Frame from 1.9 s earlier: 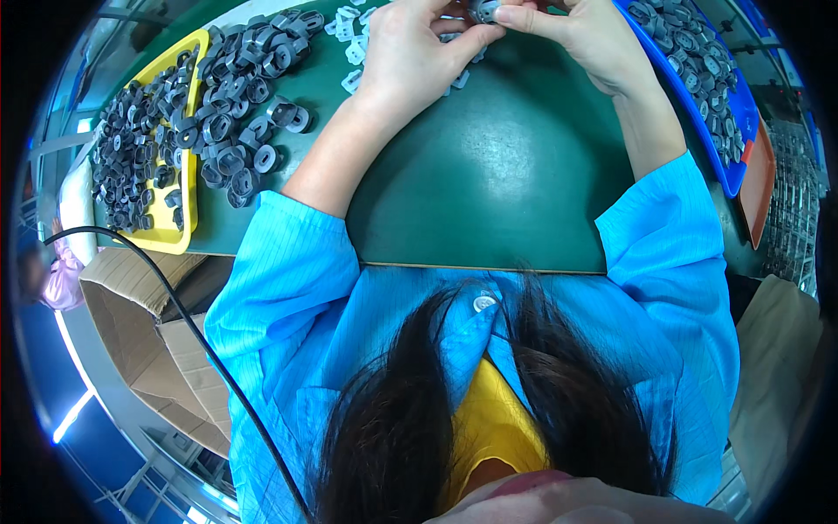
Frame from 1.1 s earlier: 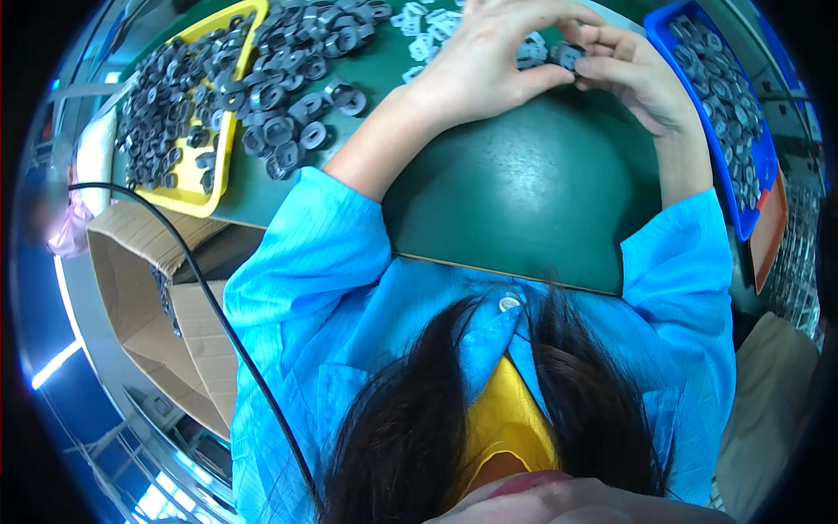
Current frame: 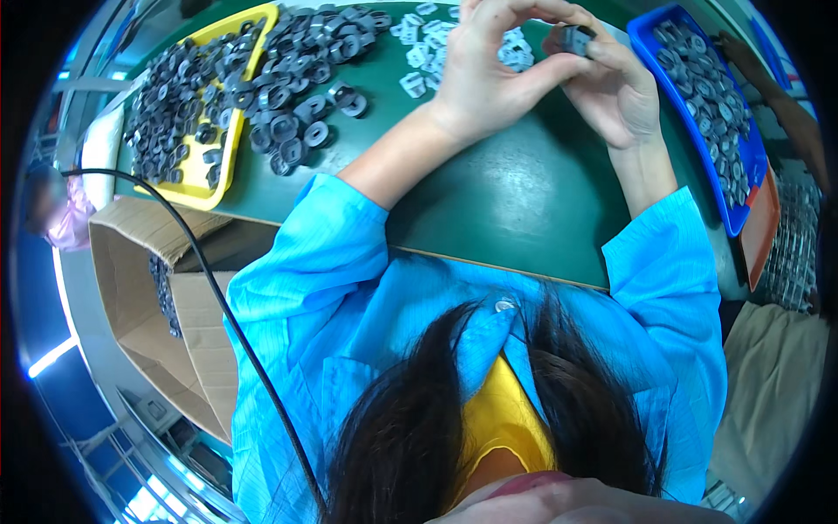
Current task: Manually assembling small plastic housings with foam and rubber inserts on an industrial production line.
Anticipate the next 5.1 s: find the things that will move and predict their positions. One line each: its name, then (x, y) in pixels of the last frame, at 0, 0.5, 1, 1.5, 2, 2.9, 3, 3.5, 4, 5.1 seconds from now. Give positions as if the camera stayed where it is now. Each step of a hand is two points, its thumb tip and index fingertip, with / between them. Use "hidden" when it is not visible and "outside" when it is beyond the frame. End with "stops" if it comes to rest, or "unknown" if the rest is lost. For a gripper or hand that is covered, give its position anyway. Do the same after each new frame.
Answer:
dark grey plastic housing: (575, 41) (533, 72) (563, 107) hidden hidden hidden hidden hidden hidden hidden
dark grey plastic housing: hidden hidden hidden hidden (481, 23) (521, 37) (525, 35) (537, 48) (537, 46) (553, 59)
dark grey plastic housing: hidden hidden hidden hidden (467, 35) (492, 45) (500, 41) (511, 58) (514, 58) (507, 63)
pale grey rubber insert: hidden hidden hidden hidden hidden (561, 62) (565, 52) (543, 42) (539, 46) (553, 59)
left hand: (571, 64)/(561, 16) (513, 87)/(512, 47) (467, 107)/(473, 69) (391, 60)/(386, 44) outside/(494, 6) (527, 60)/(521, 26) (531, 59)/(530, 25) (535, 62)/(538, 25) (538, 65)/(550, 28) (547, 70)/(549, 37)
right hand: (590, 53)/(568, 20) (547, 70)/(535, 50) (563, 111)/(561, 88) (727, 74)/(742, 69) (541, 39)/(543, 43) (557, 61)/(553, 54) (566, 56)/(561, 48) (548, 50)/(547, 50) (545, 48)/(550, 42) (556, 64)/(555, 52)

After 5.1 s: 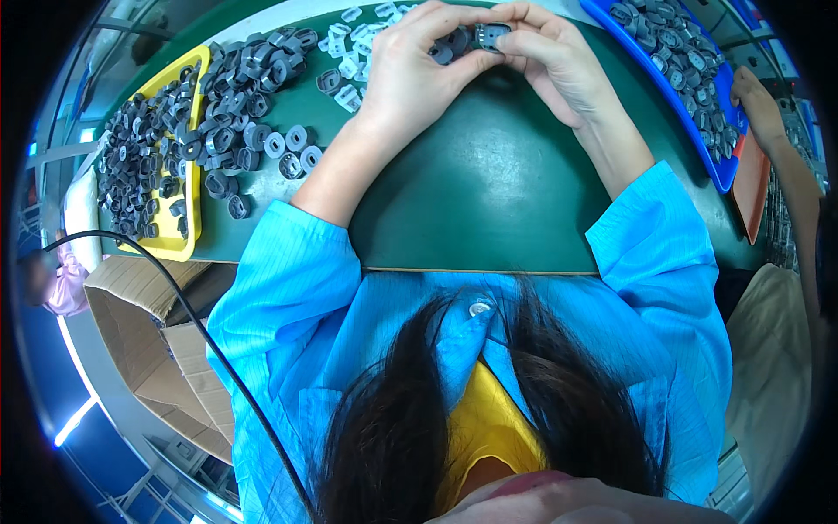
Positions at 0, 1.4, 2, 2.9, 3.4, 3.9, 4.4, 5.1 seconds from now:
dark grey plastic housing: (460, 39) (461, 24) (469, 27) (484, 43) (489, 27) hidden hidden hidden
dark grey plastic housing: (441, 52) (429, 36) (437, 42) (447, 43) (450, 30) hidden hidden (454, 20)
pale grey rubber insert: hidden (498, 18) (472, 26) (484, 43) (489, 27) hidden hidden hidden
left hand: (486, 51)/(481, 14) (463, 46)/(442, 10) (471, 48)/(447, 13) (469, 63)/(479, 30) (476, 50)/(483, 7) (434, 16)/outside (421, 7)/(423, 2) (469, 42)/(461, 6)
right hand: (496, 41)/(493, 28) (507, 32)/(501, 31) (470, 26)/(473, 26) (487, 49)/(477, 34) (495, 22)/(478, 14) (654, 9)/outside (492, 27)/(480, 14) (467, 12)/(466, 16)

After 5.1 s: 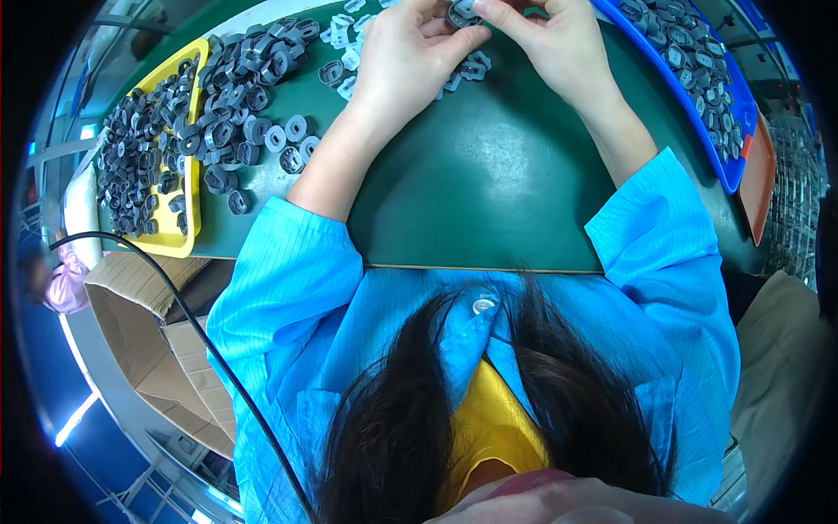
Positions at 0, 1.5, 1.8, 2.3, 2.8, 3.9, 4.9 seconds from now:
dark grey plastic housing: (462, 13) (482, 20) (505, 37) hidden hidden hidden hidden
dark grey plastic housing: hidden hidden hidden hidden hidden (465, 35) (459, 18)
pale grey rubber insert: (466, 9) (482, 20) hidden hidden hidden hidden hidden
pale grey rubber insert: hidden hidden hidden hidden hidden (483, 19) (462, 16)
left hand: (477, 36)/outside (481, 45)/outside (512, 61)/(514, 4) (296, 60)/(289, 40) outside (472, 57)/(459, 27) (462, 33)/(448, 6)
right hand: (476, 6)/(474, 9) (489, 25)/(476, 7) (513, 33)/(488, 19) (712, 38)/(731, 35) (474, 72)/(463, 59) (487, 27)/(487, 24) (474, 21)/(478, 26)

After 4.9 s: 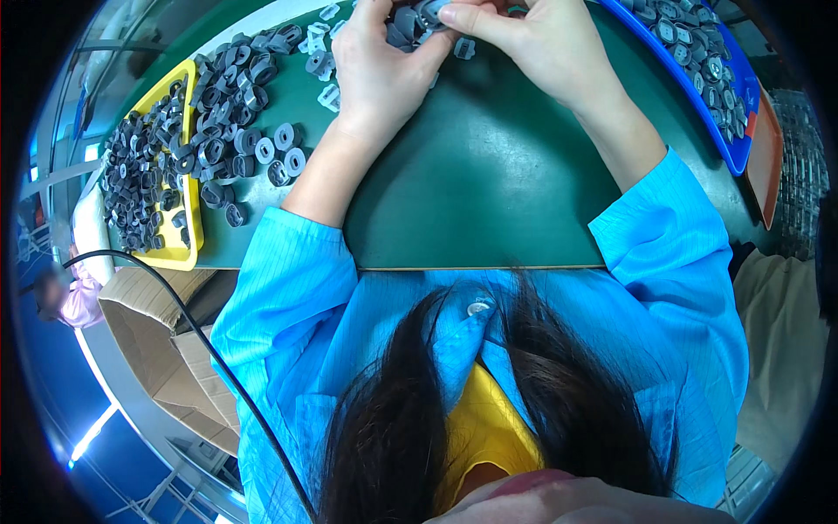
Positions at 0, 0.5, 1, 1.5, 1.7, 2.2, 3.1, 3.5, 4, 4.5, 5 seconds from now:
dark grey plastic housing: (433, 13) (454, 17) (477, 27) (475, 13) (480, 16) (489, 8) hidden hidden hidden hidden hidden
dark grey plastic housing: (409, 22) (432, 25) (451, 27) (445, 15) (453, 18) (462, 12) (384, 20) (450, 6) (459, 11) (475, 24) (483, 31)
pale grey rubber insert: (436, 10) (457, 19) (477, 27) (482, 20) (484, 16) (489, 8) hidden hidden hidden hidden hidden
pale grey rubber insert: (465, 48) (465, 48) (465, 48) (465, 48) hidden hidden (468, 49) outside (460, 9) (470, 19) (481, 31)
left hand: (439, 29)/(421, 3) (455, 24)/outside (460, 50)/(459, 4) (457, 40)/outside (464, 39)/outside (474, 37)/outside (421, 17)/outside (445, 29)/outside (459, 30)/outside (468, 33)/(464, 2) (466, 52)/(479, 13)
right hand: (447, 15)/(453, 20) (449, 24)/(449, 15) (491, 23)/(490, 9) (474, 23)/(470, 7) (481, 21)/(474, 5) (479, 22)/outside (474, 50)/(480, 39) outside/(484, 4) (468, 6)/outside (447, 40)/(441, 31) (486, 40)/(479, 31)

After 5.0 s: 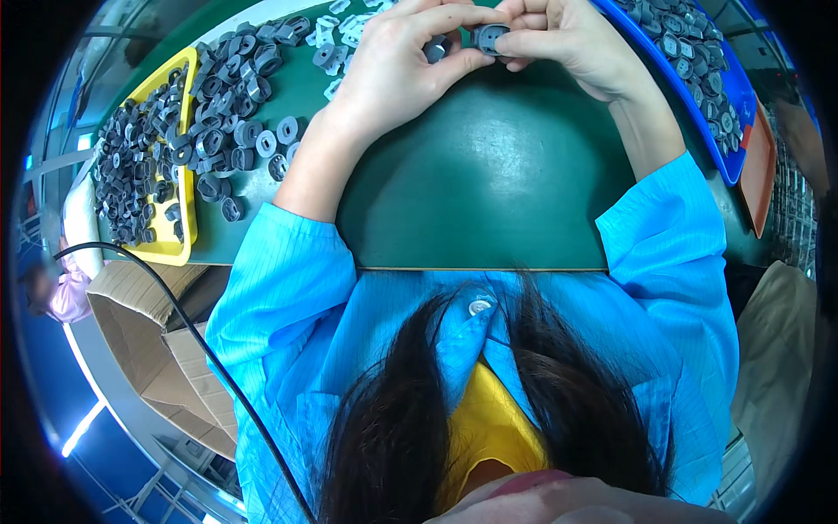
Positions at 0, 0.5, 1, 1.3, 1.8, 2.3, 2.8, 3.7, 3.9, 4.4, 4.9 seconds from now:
dark grey plastic housing: (491, 39) (500, 34) (729, 22) hidden hidden hidden hidden hidden hidden hidden hidden
dark grey plastic housing: hidden hidden (399, 19) (414, 15) (439, 8) (473, 21) (463, 17) (493, 61) (487, 39) (484, 28) hidden
pale grey rubber insert: hidden hidden hidden hidden (474, 92) (477, 19) (464, 17) (493, 61) (488, 39) (486, 28) hidden
left hand: (474, 60)/(490, 21) (481, 55)/(476, 11) outside outside (446, 34)/(434, 1) (472, 47)/(455, 13) (467, 36)/(448, 2) (485, 83)/(507, 43) (479, 63)/(491, 23) (481, 51)/(484, 9) (470, 63)/(493, 10)
right hand: (494, 48)/(486, 39) (490, 33)/(487, 20) (707, 10)/(721, 3) (454, 39)/(455, 31) (467, 90)/(459, 75) (482, 25)/(481, 30) (449, 38)/(451, 40) (495, 67)/(483, 57) (493, 48)/(477, 37) (489, 44)/(479, 33) (578, 5)/outside

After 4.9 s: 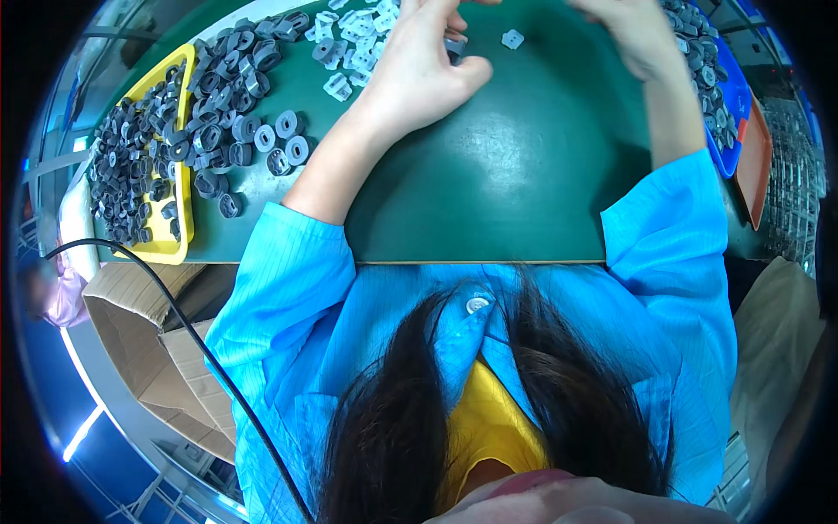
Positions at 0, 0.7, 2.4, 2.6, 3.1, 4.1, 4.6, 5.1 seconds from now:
dark grey plastic housing: hidden hidden (468, 17) (464, 19) (478, 27) (485, 35) (491, 31) hidden
dark grey plastic housing: hidden hidden (441, 29) (438, 34) (445, 39) (441, 45) (447, 45) (452, 41)
pale grey rubber insert: (512, 39) (509, 46) (470, 14) (467, 18) (474, 23) (489, 35) (493, 31) hidden
left hand: (464, 56)/(487, 4) (428, 9)/outside (465, 36)/(448, 4) (462, 40)/(448, 8) (476, 47)/(475, 10) (480, 49)/(481, 12) (490, 54)/(488, 20) (470, 56)/(477, 37)
right hand: outside (517, 47)/(497, 39) (479, 23)/(479, 24) (476, 21)/(475, 6) (477, 25)/(471, 27) (493, 25)/(475, 13) (491, 37)/(473, 13) (636, 10)/outside

